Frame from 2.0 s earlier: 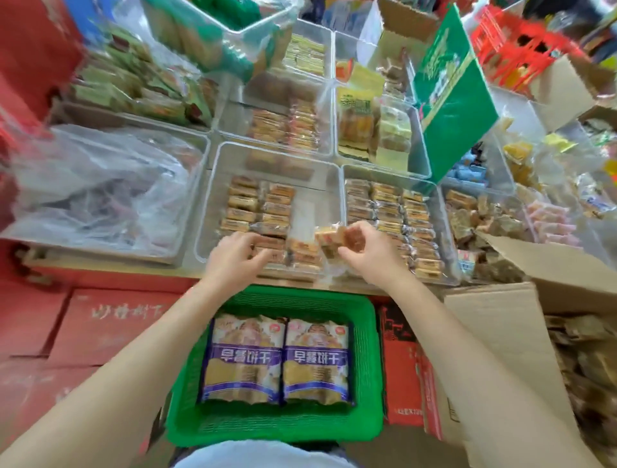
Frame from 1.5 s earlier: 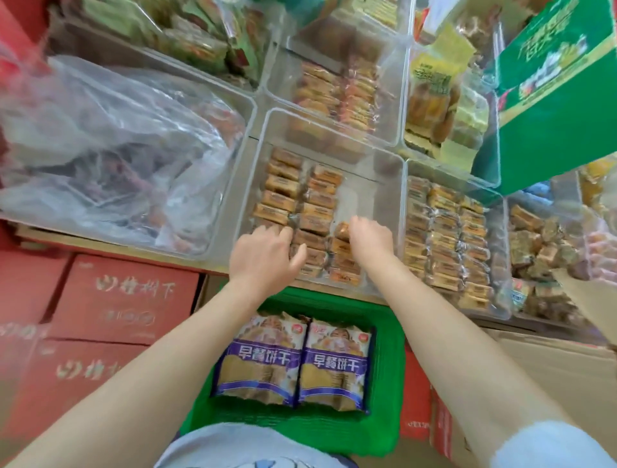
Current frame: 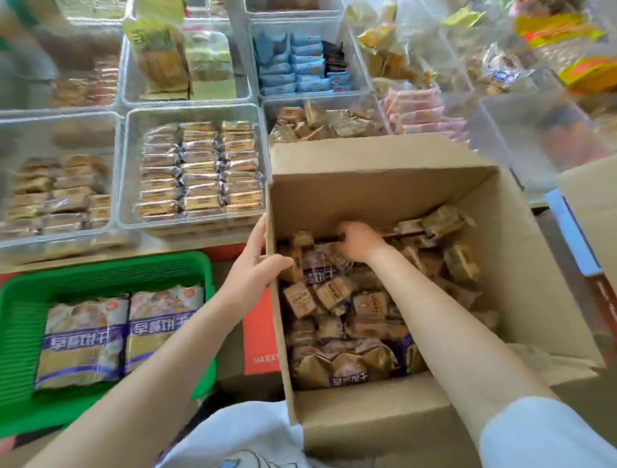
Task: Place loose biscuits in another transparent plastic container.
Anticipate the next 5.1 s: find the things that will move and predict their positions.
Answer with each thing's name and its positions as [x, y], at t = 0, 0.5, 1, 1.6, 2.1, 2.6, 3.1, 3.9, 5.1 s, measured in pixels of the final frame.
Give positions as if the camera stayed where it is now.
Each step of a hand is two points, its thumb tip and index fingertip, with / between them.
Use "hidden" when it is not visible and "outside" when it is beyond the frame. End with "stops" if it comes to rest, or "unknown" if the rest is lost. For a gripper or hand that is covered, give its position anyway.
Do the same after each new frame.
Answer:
wrapped brown biscuit pack: hidden [330, 247] [161, 209] [54, 170] [101, 192] stops
wrapped brown biscuit pack: hidden hidden hidden hidden hidden hidden hidden [305, 238] [79, 226]
open cardboard box: [395, 285] [395, 287] [410, 267] [410, 267] [410, 267] [410, 267] [401, 285] [398, 284] [419, 273]
left hand: [294, 257]/[278, 210] [298, 256]/[286, 212] [147, 187]/[158, 163] outside/[9, 239] [13, 218]/[18, 237] [34, 223]/[40, 235] [286, 265]/[270, 230] [299, 271]/[279, 217] [82, 231]/[84, 210]
right hand: [336, 241]/[338, 235] [335, 236]/[319, 235] [157, 184]/[153, 189] [59, 177]/[60, 162] [113, 199]/[108, 181] [68, 168]/[70, 174] [316, 198]/[310, 196] [288, 238]/[311, 241] [81, 201]/[93, 200]

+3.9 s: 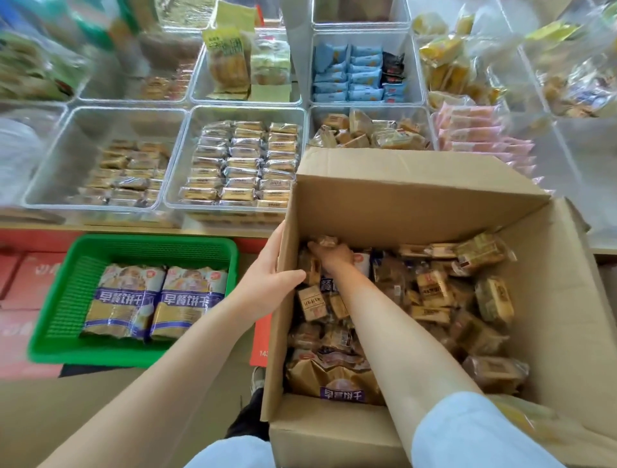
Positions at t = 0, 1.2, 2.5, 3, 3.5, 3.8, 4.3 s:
wrapped brown biscuit pack: [328, 243] [151, 201] [169, 162] stops
wrapped brown biscuit pack: hidden hidden hidden hidden [343, 306] [339, 305] [301, 219]
open cardboard box: [419, 309] [448, 303] [448, 303] [448, 303] [418, 302] [424, 307] [433, 284]
left hand: [303, 270]/[293, 214] [124, 201]/[130, 184] [92, 188]/[94, 200] [205, 243]/[216, 242] [304, 276]/[298, 226] [304, 270]/[295, 225] [271, 230]/[279, 227]
right hand: [309, 240]/[335, 247] [127, 175]/[138, 176] [152, 179]/[158, 170] [224, 173]/[224, 175] [363, 281]/[355, 278] [357, 302]/[341, 284] [314, 224]/[311, 230]

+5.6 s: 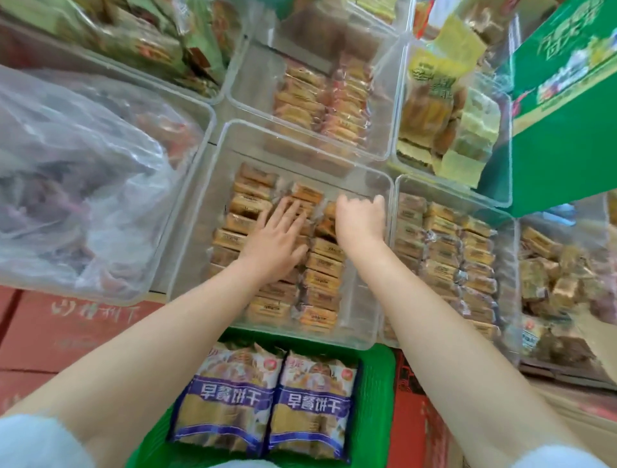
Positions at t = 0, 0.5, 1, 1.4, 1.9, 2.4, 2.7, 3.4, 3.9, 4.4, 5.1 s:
wrapped brown biscuit pack: [331, 209] [327, 213] [325, 206] [322, 216] [323, 220] [327, 219] stops
wrapped brown biscuit pack: hidden hidden hidden hidden hidden hidden hidden hidden outside [490, 379] [339, 193]
open cardboard box: [583, 405] [583, 405] [583, 405] [583, 405] [583, 405] [583, 405] [583, 405] outside [557, 400] stops
left hand: [309, 240]/[305, 206] [307, 240]/[312, 218] [304, 236]/[307, 216] [302, 237]/[307, 215] [308, 244]/[308, 217] [370, 311]/[375, 310] outside outside outside [492, 428]/[481, 402] [304, 217]/[313, 184]
right hand: [353, 216]/[348, 203] [328, 225]/[333, 211] [326, 232]/[333, 201] [338, 231]/[326, 202] [325, 234]/[333, 208] [407, 317]/[391, 313] outside outside/[537, 463] outside [535, 418]/[509, 390] [360, 198]/[357, 187]

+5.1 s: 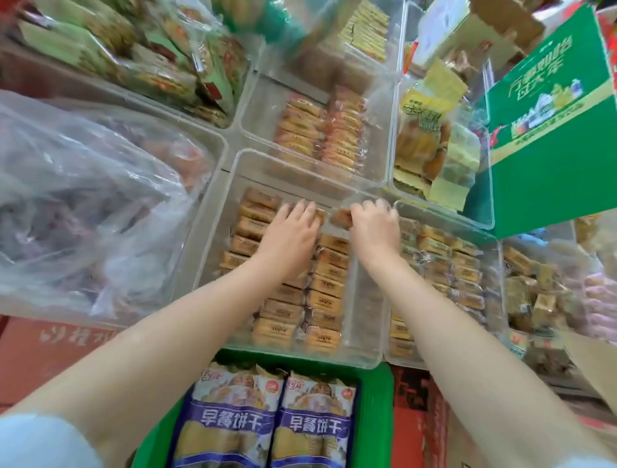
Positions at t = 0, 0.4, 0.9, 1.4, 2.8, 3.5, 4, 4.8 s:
wrapped brown biscuit pack: [341, 218] [332, 224] [334, 228] stops
wrapped brown biscuit pack: hidden hidden hidden hidden outside outside outside [206, 338]
open cardboard box: [583, 405] [583, 405] [583, 405] [583, 405] outside [542, 450] stops
left hand: [309, 241]/[317, 210] [311, 248]/[307, 212] [313, 251]/[314, 219] [312, 254]/[313, 221] outside outside [348, 415]/[334, 362] [197, 366]/[186, 308]
right hand: [361, 223]/[357, 212] [357, 228]/[351, 220] [316, 249]/[338, 226] [313, 255]/[338, 232] outside/[567, 451] outside [416, 430]/[411, 388] [218, 317]/[229, 306]

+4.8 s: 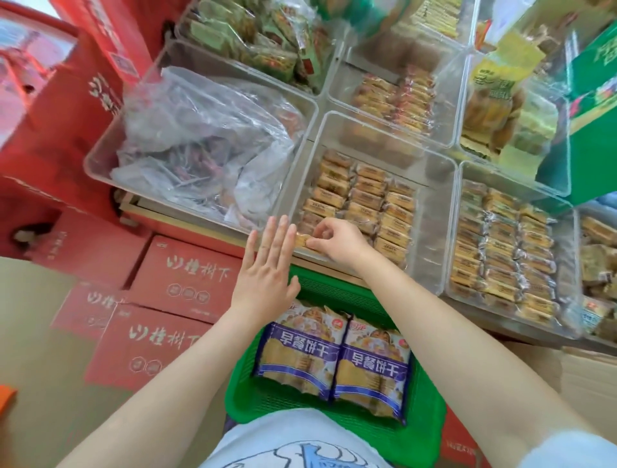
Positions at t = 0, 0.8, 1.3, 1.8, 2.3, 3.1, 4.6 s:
wrapped brown biscuit pack: [304, 240] [529, 402] hidden hidden hidden hidden hidden
wrapped brown biscuit pack: hidden hidden hidden outside outside [398, 247] [318, 231]
left hand: [288, 276]/[285, 225] outside outside outside outside [316, 303]/[318, 252] [614, 440]/[610, 414]
right hand: [305, 239]/[312, 235] outside outside outside outside [412, 270]/[424, 258] outside

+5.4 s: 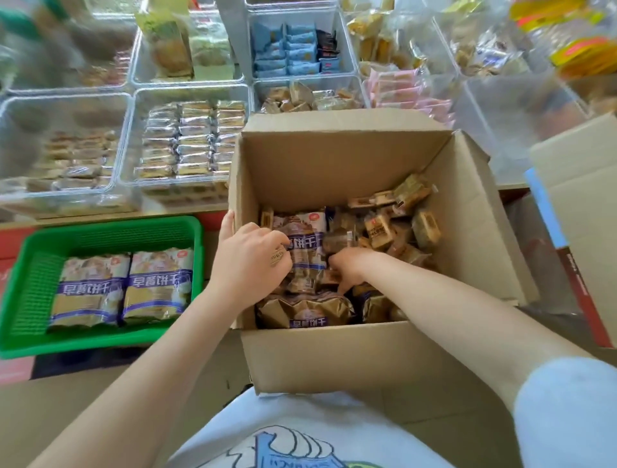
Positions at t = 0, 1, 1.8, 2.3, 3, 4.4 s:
wrapped brown biscuit pack: hidden [204, 193] [20, 155] [39, 174] [39, 168] [39, 168]
open cardboard box: [362, 241] [386, 238] [386, 238] [386, 238] [386, 238] [380, 247]
left hand: [287, 249]/[286, 246] [175, 189]/[173, 168] outside [4, 200]/outside [116, 215]/[132, 208] [254, 236]/[248, 191]
right hand: [339, 290]/[333, 265] [211, 182]/[209, 180] [4, 159]/[16, 149] [12, 169]/[28, 166] [102, 153]/[91, 159] [263, 237]/[268, 227]

